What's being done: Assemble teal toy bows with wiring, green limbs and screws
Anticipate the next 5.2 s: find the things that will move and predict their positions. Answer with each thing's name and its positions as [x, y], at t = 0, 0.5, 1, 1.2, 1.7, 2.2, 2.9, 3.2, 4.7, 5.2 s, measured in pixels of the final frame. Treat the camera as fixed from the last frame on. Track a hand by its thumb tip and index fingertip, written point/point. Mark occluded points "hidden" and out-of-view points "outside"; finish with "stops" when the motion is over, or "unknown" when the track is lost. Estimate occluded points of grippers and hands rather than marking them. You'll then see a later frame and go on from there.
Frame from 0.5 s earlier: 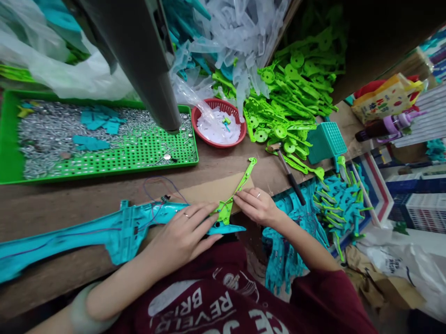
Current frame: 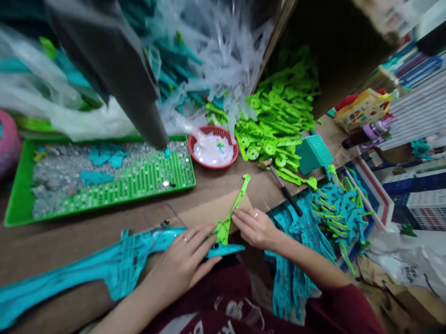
translucent plastic blade insert: hidden [240, 94] [293, 195] [289, 197] [242, 205] [237, 202] [237, 210] [241, 206] stops
green limb cover with round hub: hidden hidden hidden hidden hidden hidden hidden hidden [188, 236] [266, 185]
green limb base half: [233, 209] [231, 202] [231, 202] [231, 202] [232, 204] [232, 203] [231, 207] [235, 200] stops
left hand: [216, 251]/[217, 236] [214, 245]/[215, 230] [224, 241]/[218, 228] [225, 238]/[221, 216] [220, 235]/[217, 223] [220, 235]/[218, 227] [216, 233]/[226, 222] [213, 232]/[224, 220] unknown
right hand: [236, 229]/[229, 221] [244, 115]/[240, 113] [294, 190]/[294, 192] [279, 196]/[274, 193] [238, 203]/[241, 201] [233, 201]/[238, 202] [236, 196]/[239, 182] [292, 156]/[287, 154] [190, 273]/[190, 248] [246, 227]/[255, 187]

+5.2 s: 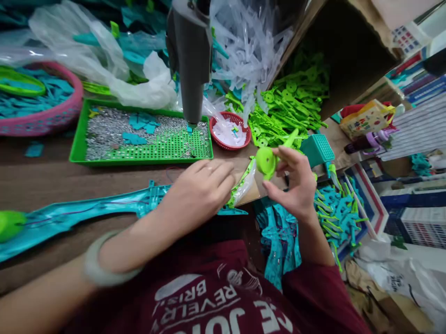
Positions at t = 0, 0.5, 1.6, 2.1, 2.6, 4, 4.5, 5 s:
green limb cover with round hub: [277, 153] [241, 178] [246, 180] [248, 176] [246, 176] [259, 176] stops
left hand: [228, 189]/[233, 187] [226, 211]/[222, 188] [230, 210]/[229, 201] [244, 191]/[242, 189] [240, 193]/[235, 191] unknown
right hand: [257, 187]/[269, 153] [230, 208]/[228, 190] [256, 160]/[252, 160] [257, 160]/[252, 159] [262, 155]/[257, 158] [388, 189]/[374, 168] outside [345, 181]/[354, 160]

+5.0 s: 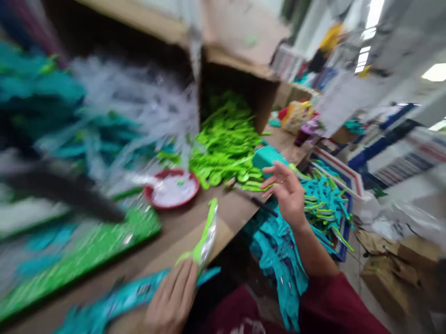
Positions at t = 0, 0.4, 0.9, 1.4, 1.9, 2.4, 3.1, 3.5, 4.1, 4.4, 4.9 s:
green limb cover with round hub: [204, 237] [205, 233] [205, 233] [178, 244] stops
gray electric screwdriver: [59, 190] [59, 190] [59, 190] [26, 194] [52, 166] [48, 187] [41, 219] [17, 205] [129, 270] [101, 285] [23, 221]
left hand: [199, 280]/[207, 258] [196, 280]/[190, 263] [184, 291]/[192, 277] [110, 263]/[122, 256] [113, 248]/[132, 223] [133, 235]/[148, 212] [182, 299]/[189, 272] [171, 291]/[186, 265] [175, 278]/[182, 260] [169, 282]/[178, 262] [175, 279]/[179, 258]
right hand: [280, 189]/[277, 169] [207, 263]/[194, 259] [198, 275]/[200, 275] [70, 228]/[74, 215] [94, 205]/[103, 180] [93, 215]/[106, 196] [63, 238]/[87, 216] [81, 222]/[97, 197] [155, 284]/[148, 264] [139, 297]/[132, 285] [69, 233]/[86, 210]

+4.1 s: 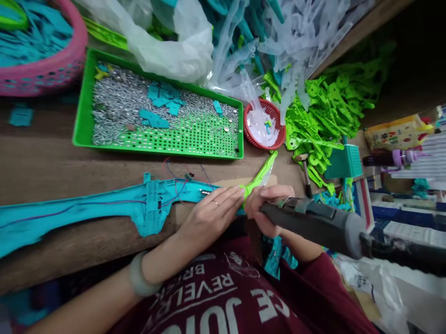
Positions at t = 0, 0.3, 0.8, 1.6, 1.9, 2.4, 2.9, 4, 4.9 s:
gray electric screwdriver: [314, 225] [306, 229] [258, 92] [338, 164] [321, 169] [269, 69] [244, 73] [334, 145] [258, 26]
teal toy bow body: [151, 204] [151, 204] [151, 204] [151, 204] [151, 204] [151, 204] [151, 204] [151, 204] [159, 227]
thin red and blue wires: [187, 173] [187, 173] [187, 173] [187, 173] [187, 173] [187, 173] [187, 173] [187, 173] [179, 191]
left hand: [237, 209]/[248, 199] [235, 210]/[245, 198] [236, 209]/[245, 195] [229, 220]/[245, 203] [231, 220]/[245, 204] [235, 215]/[246, 199] [236, 215]/[244, 199] [233, 227]/[239, 213] [147, 205]/[174, 185]
right hand: [250, 216]/[261, 199] [256, 227]/[254, 213] [215, 113]/[227, 98] [292, 174]/[305, 160] [272, 189]/[280, 172] [220, 103]/[222, 90] [196, 97]/[204, 96] [290, 156]/[294, 145] [192, 202]/[187, 203]

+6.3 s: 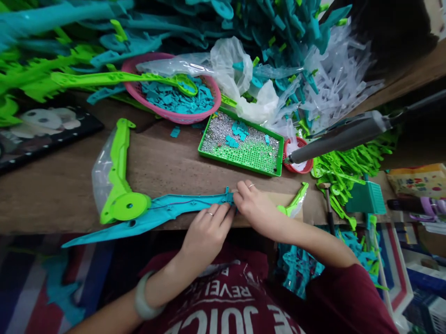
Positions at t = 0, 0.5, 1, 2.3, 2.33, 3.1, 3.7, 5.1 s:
thin red and blue wires: [232, 200] [239, 201] [240, 197] [250, 199] [250, 198] [247, 196] stops
left hand: [228, 217]/[233, 210] [228, 211]/[233, 210] [234, 210]/[238, 206] [238, 218]/[243, 207] [238, 218]/[244, 206] [237, 222]/[243, 209] [235, 220]/[240, 208] [237, 218]/[236, 206]
right hand: [237, 199]/[236, 201] [242, 219]/[242, 198] [246, 208]/[242, 204] [259, 207]/[256, 199] [256, 207]/[252, 200] [253, 205]/[251, 207] [260, 197]/[256, 197] [257, 194]/[262, 195]

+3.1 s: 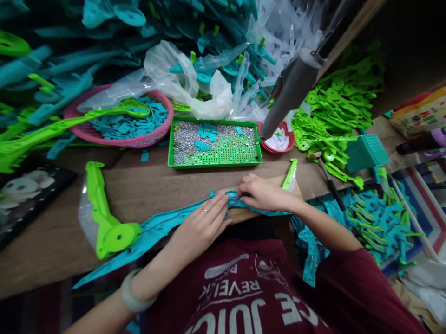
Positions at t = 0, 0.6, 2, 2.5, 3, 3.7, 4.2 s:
thin red and blue wires: [233, 193] [235, 190] [231, 191] [240, 187] [234, 198] stops
left hand: [228, 219]/[231, 206] [227, 218]/[229, 206] [227, 217]/[223, 206] [226, 216]/[233, 201] [231, 214]/[231, 205] [228, 206]/[229, 205] [231, 201]/[232, 202]
right hand: [241, 199]/[241, 202] [247, 189]/[243, 190] [242, 188]/[244, 187] [257, 186]/[259, 190] [245, 213]/[235, 194] [237, 203]/[241, 201] [238, 198]/[241, 199]

